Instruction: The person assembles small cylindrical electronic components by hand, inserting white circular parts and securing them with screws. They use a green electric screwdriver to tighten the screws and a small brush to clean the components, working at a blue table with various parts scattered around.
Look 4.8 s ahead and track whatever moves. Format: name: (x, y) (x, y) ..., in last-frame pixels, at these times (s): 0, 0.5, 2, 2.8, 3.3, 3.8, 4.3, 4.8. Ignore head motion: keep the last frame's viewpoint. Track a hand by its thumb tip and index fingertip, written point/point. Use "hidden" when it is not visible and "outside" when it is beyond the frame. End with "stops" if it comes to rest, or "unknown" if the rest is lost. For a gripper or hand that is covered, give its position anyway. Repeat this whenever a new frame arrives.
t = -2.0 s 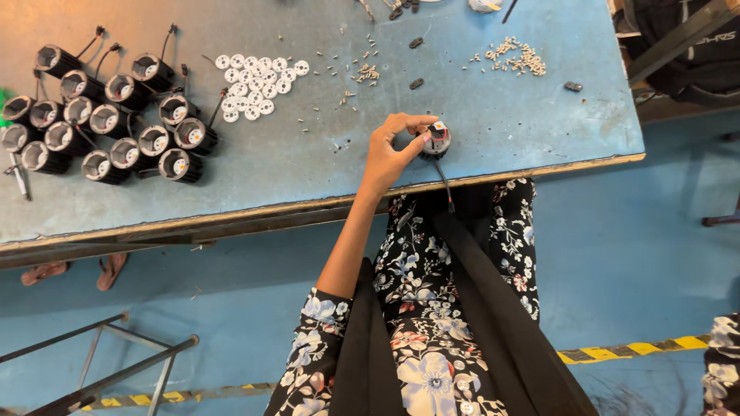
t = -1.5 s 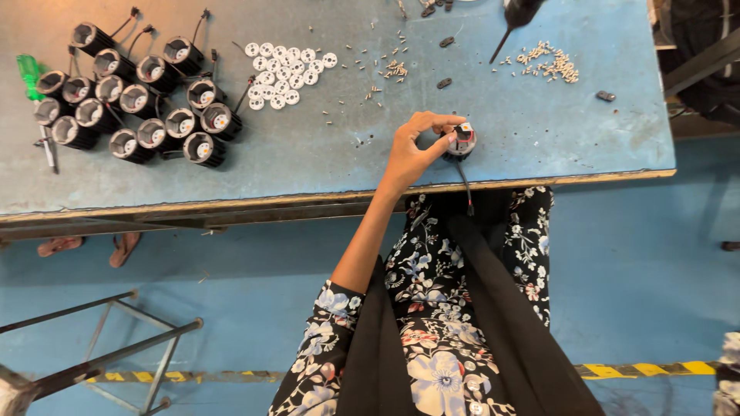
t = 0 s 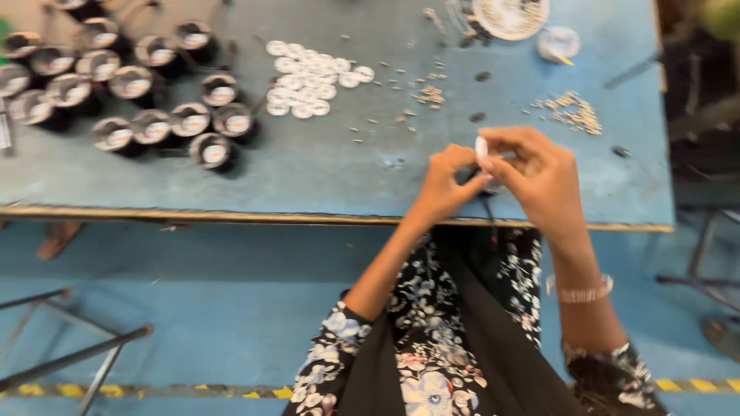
black cylindrical lamp housing with wire: (490, 181) (482, 182) (486, 186) (479, 189) (479, 189) (480, 191) stops
white round plastic holder disc: (481, 149) (496, 165) (488, 171) (484, 175) (487, 173) (487, 175) (485, 180) (484, 183)
left hand: (488, 177)/(490, 158) (478, 178)/(482, 159) (483, 177)/(482, 170) (475, 177)/(478, 167) (474, 179)/(478, 169) (475, 181)/(479, 171) (476, 185)/(479, 175) (481, 187)/(479, 181)
right hand: (482, 162)/(484, 135) (491, 173)/(504, 155) (496, 175)/(495, 172) (492, 178)/(489, 181) (494, 176)/(493, 178) (494, 177)/(500, 175) (490, 182)/(488, 177) (489, 188)/(487, 182)

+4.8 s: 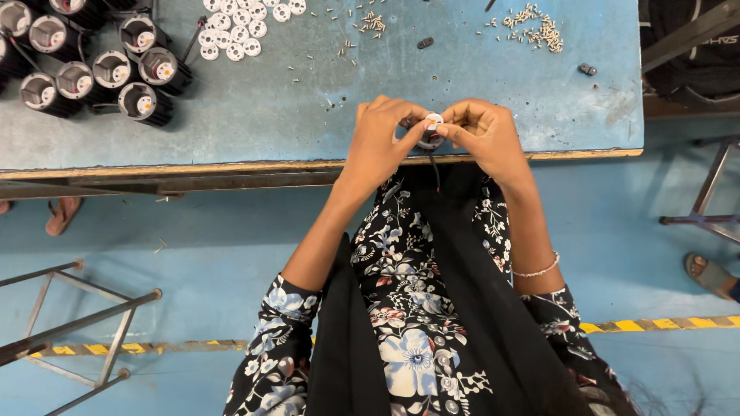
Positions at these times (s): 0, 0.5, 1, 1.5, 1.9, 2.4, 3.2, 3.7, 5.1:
black cylindrical lamp housing with wire: (429, 138) (430, 137) (433, 140) (432, 137) (430, 138) (432, 135) (432, 138) (432, 136) (439, 114)
left hand: (428, 125)/(427, 119) (426, 122)/(427, 118) (428, 128)/(423, 123) (429, 122)/(425, 119) (430, 119)/(424, 116) (426, 127)/(425, 105) (428, 127)/(409, 101) (427, 127)/(412, 108) (427, 115)/(424, 104)
right hand: (441, 127)/(440, 121) (441, 127)/(440, 119) (442, 130)/(441, 124) (442, 122)/(440, 119) (440, 125)/(438, 121) (440, 130)/(444, 124) (440, 132)/(440, 118) (436, 126)/(439, 119) (505, 25)/outside

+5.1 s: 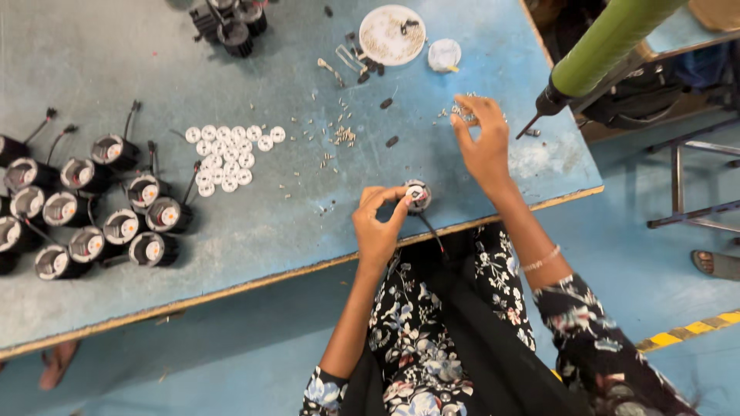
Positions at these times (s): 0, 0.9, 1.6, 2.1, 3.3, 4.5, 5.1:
small yellow-handled applicator brush: (451, 68) (450, 62) (464, 57) (464, 59) (484, 140) (433, 206) (433, 201)
right hand: (453, 119)/(456, 98) (454, 56)/(454, 56) (466, 50)/(467, 51) (471, 57)/(468, 60) (503, 142)/(499, 139) (448, 216)/(448, 211) (452, 212)/(446, 206)

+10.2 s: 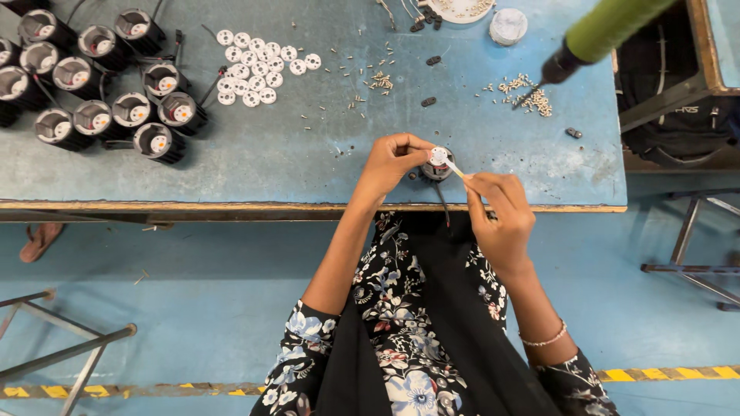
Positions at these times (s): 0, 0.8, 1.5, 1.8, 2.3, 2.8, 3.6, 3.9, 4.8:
small yellow-handled applicator brush: (457, 170) (524, 43) hidden hidden hidden hidden hidden hidden hidden
left hand: (427, 154)/(432, 150) (428, 155)/(433, 150) (428, 152)/(433, 142) (431, 153)/(435, 143) (431, 159)/(435, 153) (432, 165)/(430, 147) (435, 169)/(435, 160) (436, 171)/(435, 164) (434, 164)/(430, 160)
right hand: (470, 185)/(470, 179) (532, 48)/(533, 48) (462, 158)/(457, 143) (454, 162)/(450, 151) (456, 160)/(451, 155) (458, 163)/(455, 158) (454, 169)/(455, 159) (453, 169)/(455, 159) (453, 159)/(452, 158)

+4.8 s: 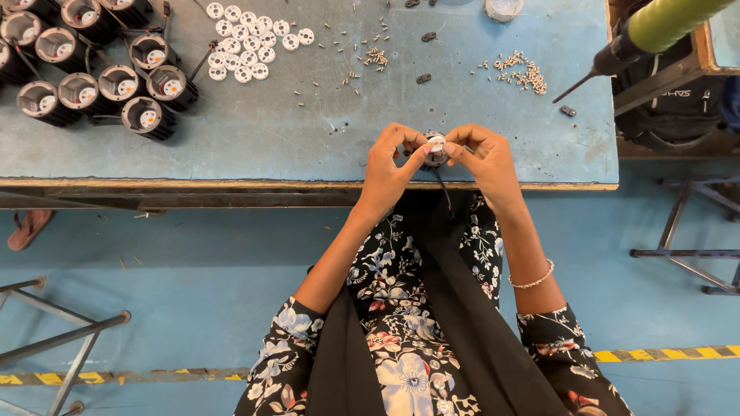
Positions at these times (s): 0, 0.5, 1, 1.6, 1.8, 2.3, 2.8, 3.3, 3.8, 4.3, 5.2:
black cylindrical lamp housing with wire: (435, 151) (436, 157) (436, 160) (435, 161) (433, 161) (429, 158) (436, 161) (438, 166) (441, 186) (429, 175) (432, 181)
white round plastic holder disc: (436, 144) (436, 145) (435, 147) (437, 152) (435, 156) (432, 159) (436, 160) (438, 166) (446, 182) (429, 174) (431, 180)
left hand: (428, 150)/(424, 146) (428, 149)/(423, 147) (426, 152)/(422, 150) (442, 181)/(420, 142) (437, 181)/(425, 148) (433, 178)/(430, 153) (439, 185)/(436, 156) (442, 187)/(439, 160) (446, 212)/(446, 179) (433, 196)/(429, 170) (436, 201)/(431, 177)
right hand: (447, 145)/(446, 144) (446, 147)/(445, 148) (446, 148)/(444, 147) (448, 151)/(445, 153) (447, 156)/(445, 159) (439, 157)/(445, 159) (447, 159)/(451, 164) (472, 173)/(470, 162) (442, 212)/(443, 207) (455, 187)/(454, 174) (460, 185)/(456, 180)

